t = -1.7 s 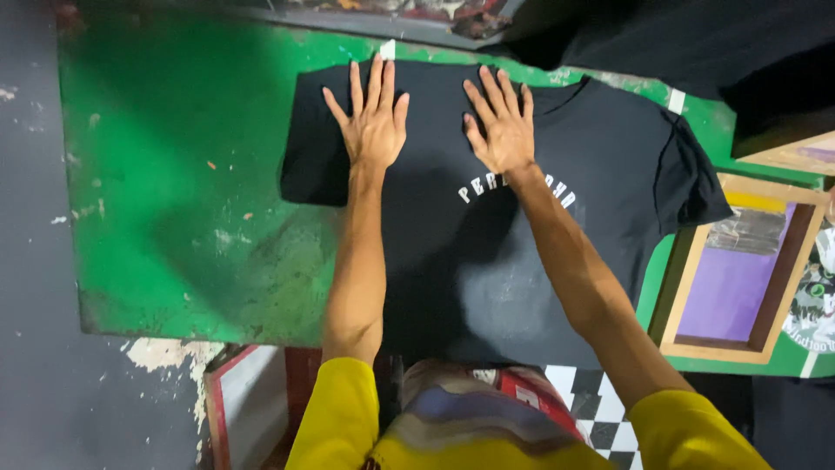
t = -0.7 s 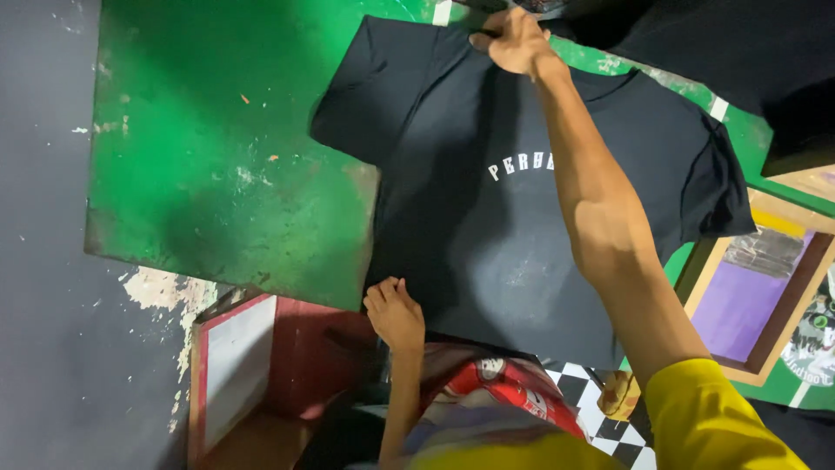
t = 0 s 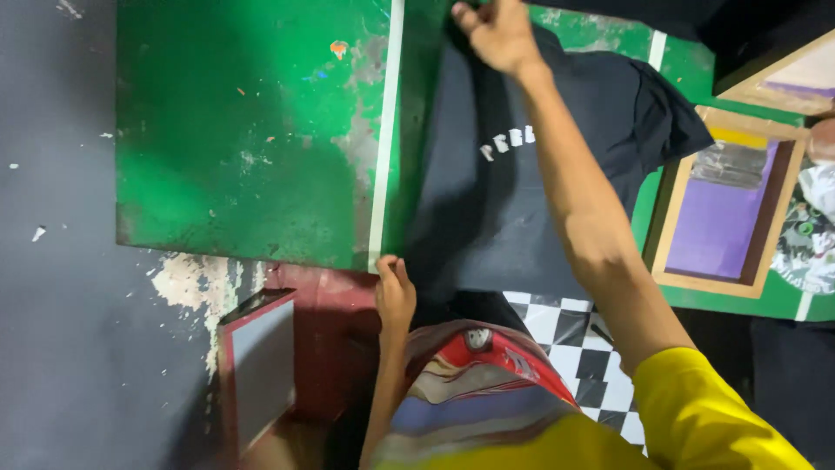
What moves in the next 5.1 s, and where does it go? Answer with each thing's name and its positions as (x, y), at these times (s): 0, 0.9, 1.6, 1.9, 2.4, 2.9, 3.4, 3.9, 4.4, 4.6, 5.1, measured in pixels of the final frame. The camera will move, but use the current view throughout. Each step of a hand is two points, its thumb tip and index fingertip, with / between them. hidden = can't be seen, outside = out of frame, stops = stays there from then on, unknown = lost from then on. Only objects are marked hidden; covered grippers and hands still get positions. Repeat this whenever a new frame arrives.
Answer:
black T-shirt with white lettering: (528, 176) (503, 179) (505, 142) (513, 147) (510, 146) (532, 161) (529, 159) (543, 162) (520, 137) (509, 133) (504, 142)
left hand: (400, 262)/(397, 261) (444, 95)/(433, 68) (394, 244)/(387, 244) (385, 232)/(383, 234) (441, 183)/(434, 172) (619, 23)/(630, 11) (647, 21)/(634, 23) outside (482, 101)/(481, 67) (390, 195)/(375, 182) (383, 223)/(378, 227)
right hand: (456, 5)/(485, 30) (564, 120)/(594, 94) (560, 235)/(580, 225) (562, 259)/(596, 245) (571, 267)/(574, 276) (569, 282)/(568, 283) (559, 293)/(566, 282) (579, 304)/(575, 307) (569, 261)/(570, 268) (577, 256)/(577, 259) (577, 247)/(580, 252)

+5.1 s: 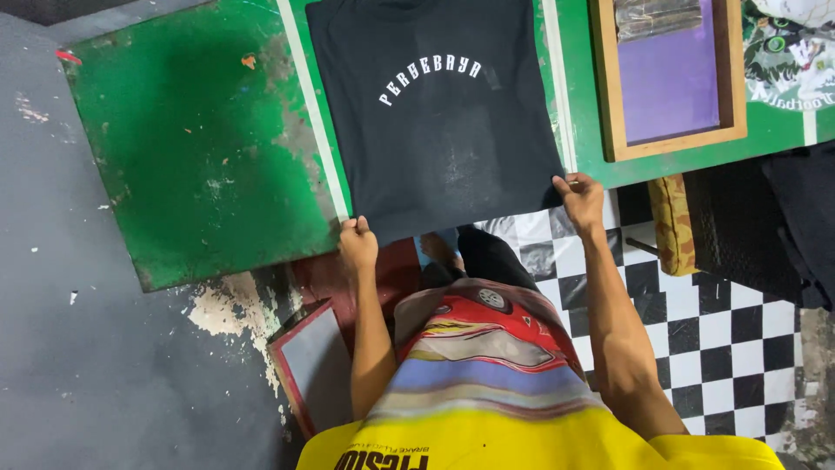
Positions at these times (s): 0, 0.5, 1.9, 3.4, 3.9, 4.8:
left hand: (360, 218)/(359, 224) (387, 160)/(369, 138) (337, 30)/(333, 14) (346, 20)/(343, 14) (333, 39)/(333, 41) (337, 25)/(330, 23)
right hand: (555, 176)/(562, 180) (512, 134)/(532, 114) (369, 7)/outside (443, 10)/(456, 1) (399, 35)/(392, 19) (400, 4)/(405, 12)

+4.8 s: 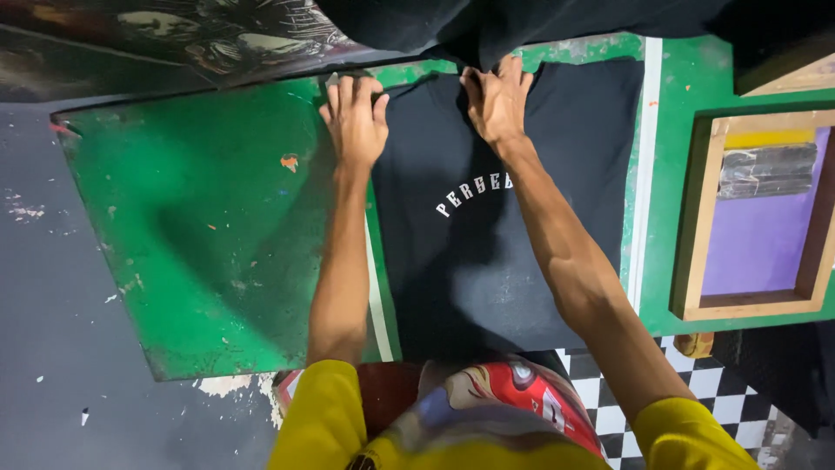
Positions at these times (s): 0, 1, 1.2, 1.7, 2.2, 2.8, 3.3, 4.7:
black T-shirt with white lettering: (498, 215) (507, 176) (506, 166) (508, 159) (509, 166) (510, 174) (508, 169) (444, 179)
left hand: (387, 97)/(379, 93) (416, 265)/(396, 253) (424, 294)/(412, 291) (419, 287)/(414, 284) (441, 297)/(425, 288) (470, 250)/(462, 221) (472, 230)/(458, 196) (656, 256)/(648, 245)
right hand: (464, 75)/(466, 79) (623, 246)/(643, 241) (614, 277)/(625, 279) (618, 276)/(625, 270) (609, 284)/(628, 272) (579, 239)/(610, 207) (572, 238)/(600, 194) (776, 287)/(775, 283)

